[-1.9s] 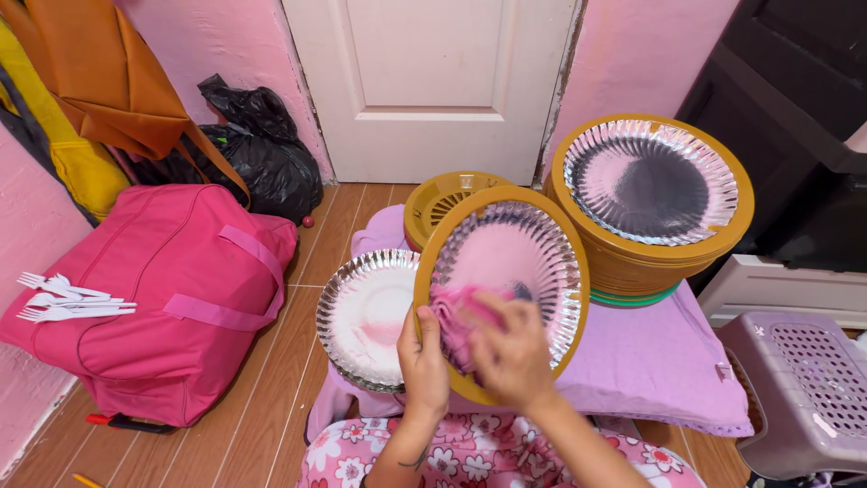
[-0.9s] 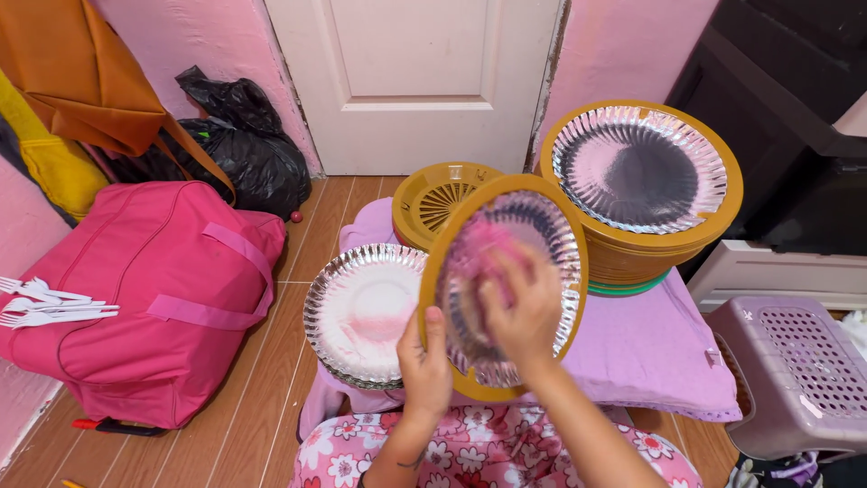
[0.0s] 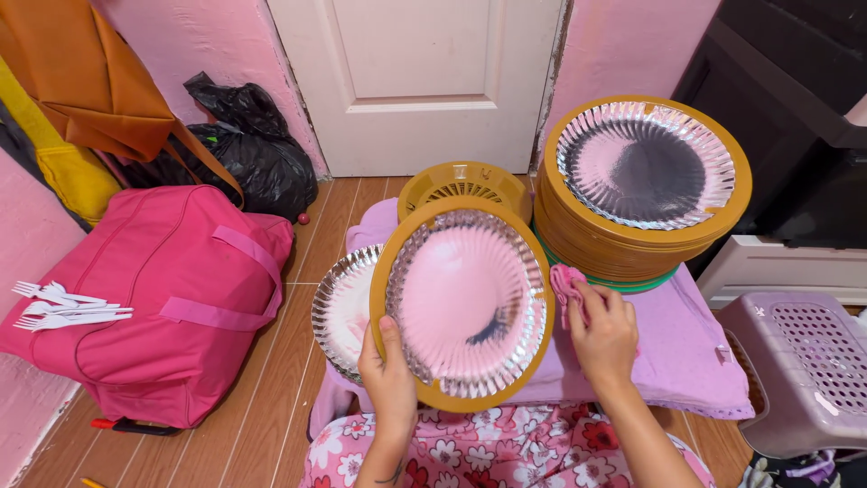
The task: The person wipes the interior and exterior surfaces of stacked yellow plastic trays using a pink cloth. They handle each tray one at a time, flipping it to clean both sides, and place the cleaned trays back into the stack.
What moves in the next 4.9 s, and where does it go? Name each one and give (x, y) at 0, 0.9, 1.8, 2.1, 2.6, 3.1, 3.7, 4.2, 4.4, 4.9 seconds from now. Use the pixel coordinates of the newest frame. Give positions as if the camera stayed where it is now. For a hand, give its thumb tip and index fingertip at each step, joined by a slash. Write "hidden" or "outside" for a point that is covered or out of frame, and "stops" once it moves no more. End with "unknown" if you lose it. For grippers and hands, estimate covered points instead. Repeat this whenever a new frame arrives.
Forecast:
yellow plastic slotted tray: (462, 304) (462, 272) (488, 360) (494, 368) (510, 390) (511, 404) (310, 300) (334, 325) (335, 320) (273, 314)
silver foil paper plate: (466, 301) (464, 271) (490, 362) (494, 369) (509, 395) (485, 401) (467, 259) (449, 207) stops
pink cloth: (569, 287) (574, 321) hidden hidden (576, 326) stops
left hand: (383, 318)/(400, 312) (382, 306)/(380, 285) (417, 295)/(423, 283) (452, 288)/(457, 292) (448, 301)/(464, 308) (471, 312)/(489, 318) (181, 315)/(210, 294) (208, 351)/(239, 331) (210, 349)/(243, 329) (151, 385)/(185, 355)
right hand: (574, 300)/(578, 279) (573, 296)/(575, 283) (568, 314)/(561, 294) (552, 305)/(537, 289) (536, 317)/(537, 309) (519, 323)/(518, 319) (533, 271)/(535, 266) (493, 265)/(493, 251) (476, 257)/(476, 245) (460, 246)/(450, 239)

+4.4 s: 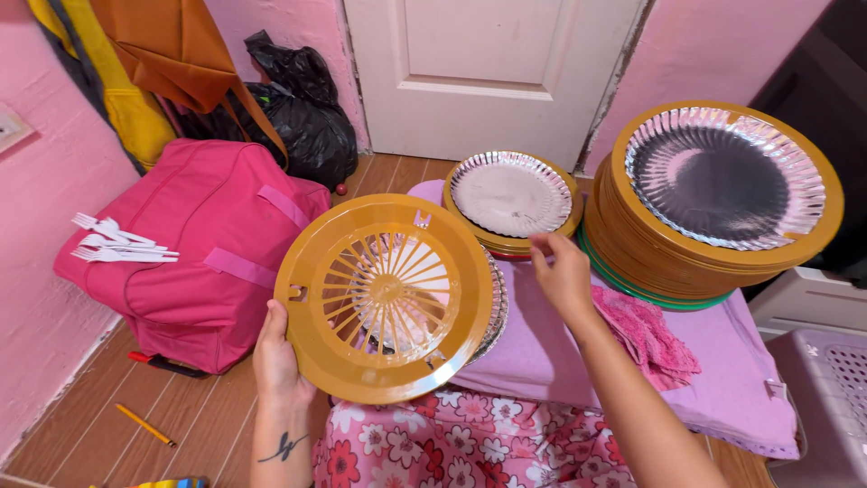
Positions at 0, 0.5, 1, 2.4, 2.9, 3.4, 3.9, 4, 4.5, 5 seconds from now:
yellow plastic slotted tray: (387, 291) (328, 277) (355, 262) (559, 307) (564, 296) (538, 276) (496, 247) (487, 246) (452, 252) (488, 244)
silver foil paper plate: (509, 195) (505, 192) (510, 202) (435, 290) stops
pink cloth: (649, 339) (649, 339) (649, 339) (551, 233) (492, 264) (483, 325) (500, 340) (499, 347) (505, 349) (496, 353)
left hand: (271, 301)/(300, 287) (214, 326)/(245, 303) (254, 311)/(284, 289) (474, 298)/(494, 288) (456, 281)/(495, 289) (438, 295)/(481, 276) (411, 301)/(445, 265) (402, 300)/(438, 263) (475, 332)/(493, 312) (433, 309)/(478, 280)
right hand: (532, 250)/(533, 237) (514, 236)/(504, 228) (522, 240)/(507, 225) (534, 241)/(553, 217) (491, 292)/(495, 258) (487, 366)/(492, 310) (484, 378)/(492, 330) (499, 393)/(480, 345) (504, 375)/(506, 341) (498, 376)/(491, 336)

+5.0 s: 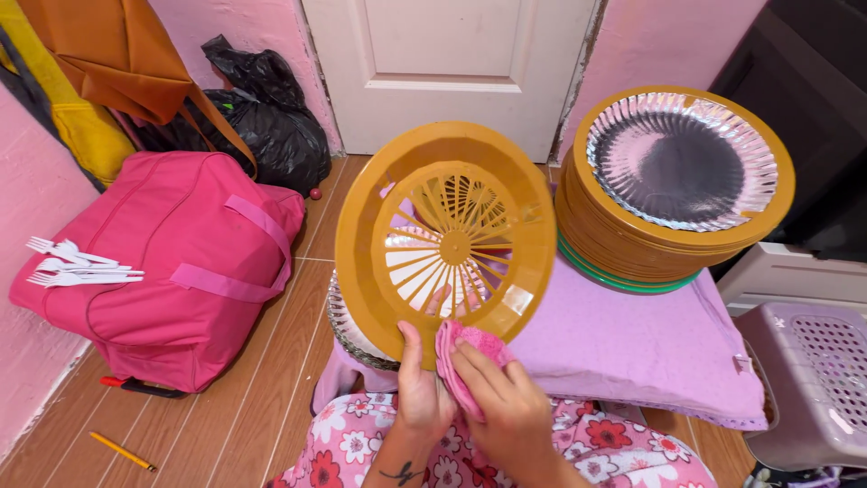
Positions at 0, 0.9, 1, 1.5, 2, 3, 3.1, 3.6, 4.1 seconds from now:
yellow plastic slotted tray: (452, 247) (443, 252) (456, 245) (456, 244) (456, 267) (464, 256) (472, 263) (513, 292) (482, 279)
pink cloth: (466, 357) (473, 352) (478, 347) (489, 329) (521, 320) (522, 334) (550, 319) (544, 305) (559, 286)
left hand: (400, 317)/(445, 284) (431, 318)/(474, 310) (423, 329)/(473, 315) (416, 325)/(451, 302) (413, 323)/(445, 308) (403, 322)/(450, 293) (408, 324)/(455, 299) (451, 333)/(461, 305) (424, 322)/(441, 299)
right hand: (472, 379)/(461, 340) (481, 387)/(472, 349) (499, 371)/(479, 330) (494, 352)/(484, 312) (539, 342)/(521, 306) (535, 358)/(511, 319) (556, 348)/(537, 302) (548, 307)/(545, 254) (566, 287)/(576, 242)

